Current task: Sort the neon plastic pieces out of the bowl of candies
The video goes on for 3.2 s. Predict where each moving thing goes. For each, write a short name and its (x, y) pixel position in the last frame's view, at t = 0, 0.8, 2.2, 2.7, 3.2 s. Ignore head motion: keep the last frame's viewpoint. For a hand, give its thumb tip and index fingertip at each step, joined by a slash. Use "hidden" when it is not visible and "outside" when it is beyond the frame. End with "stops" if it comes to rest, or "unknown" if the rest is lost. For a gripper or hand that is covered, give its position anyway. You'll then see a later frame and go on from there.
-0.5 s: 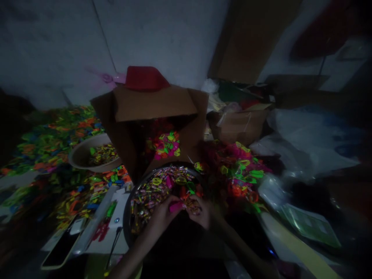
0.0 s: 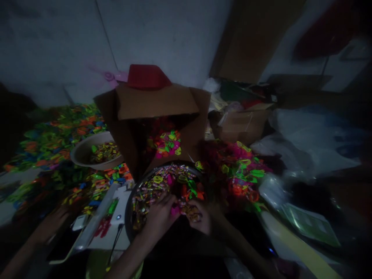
handful of wrapped candies: (194, 214) (192, 221) hidden (202, 205) hidden
yellow plastic piece: (158, 179) (158, 179) hidden (164, 184) (185, 204)
right hand: (193, 221)/(184, 206) (196, 221)/(183, 212) (224, 180)/(225, 178) (196, 204)/(196, 197) (202, 209)/(196, 201)

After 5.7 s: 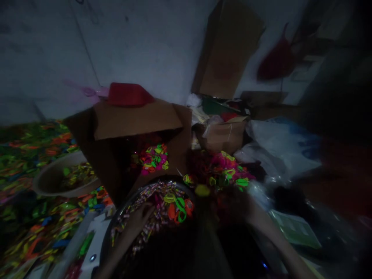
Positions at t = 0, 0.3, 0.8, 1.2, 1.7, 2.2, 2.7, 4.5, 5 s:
pink plastic piece: (156, 200) (158, 201) (163, 200) (170, 218) (170, 216) (174, 223) (172, 238) (176, 250) (186, 234)
left hand: (154, 208)/(155, 208) (156, 197)/(152, 198) (164, 204)/(166, 200) (175, 222)/(176, 213) unknown
right hand: (231, 188)/(229, 183) (232, 195)/(224, 186) (189, 217)/(191, 217) (187, 222)/(182, 219) (181, 230)/(179, 225) (185, 233)/(176, 227) (182, 241)/(178, 227) (189, 251)/(180, 245) unknown

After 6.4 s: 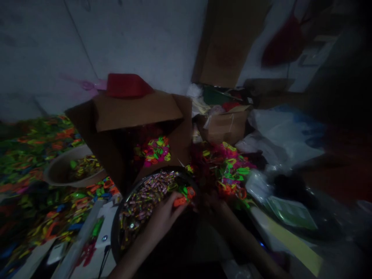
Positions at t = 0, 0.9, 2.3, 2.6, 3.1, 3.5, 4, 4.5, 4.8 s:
orange plastic piece: (180, 202) (185, 210) (177, 224) (177, 220) hidden hidden hidden hidden hidden
yellow plastic piece: (172, 187) (172, 187) (172, 187) (172, 187) (170, 188) (175, 193) (183, 201) (183, 204) (183, 206)
left hand: (184, 204)/(184, 201) (185, 217)/(183, 213) (183, 223)/(185, 218) (182, 220)/(184, 219) (174, 189)/(174, 185) (173, 195)/(174, 188) (186, 204)/(186, 203) (188, 207)/(188, 205) (186, 208)/(185, 206)
right hand: (198, 209)/(191, 202) (198, 205)/(195, 202) (197, 230)/(189, 224) (196, 222)/(186, 218) (239, 175)/(237, 172) (208, 197)/(209, 196) (192, 203)/(190, 200) (198, 208)/(192, 201) (198, 208)/(192, 206)

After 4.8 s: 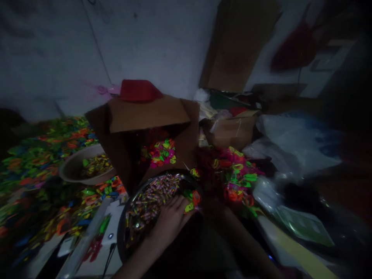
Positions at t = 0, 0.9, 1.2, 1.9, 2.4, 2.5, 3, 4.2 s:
green plastic piece: (188, 195) (188, 195) (188, 195) (188, 195) (181, 194) (182, 202) (184, 214) (188, 234)
left hand: (192, 211)/(190, 208) (196, 214)/(194, 213) (195, 218)/(194, 215) (183, 198)/(189, 196) (181, 197)/(180, 192) (182, 204)/(182, 198) (188, 220)/(184, 208) (192, 238)/(194, 228)
right hand: (204, 212)/(198, 209) (202, 215)/(196, 212) (199, 215)/(195, 214) (225, 192)/(224, 190) (199, 207)/(198, 202) (194, 211)/(193, 204) (192, 222)/(193, 216) (198, 227)/(195, 217)

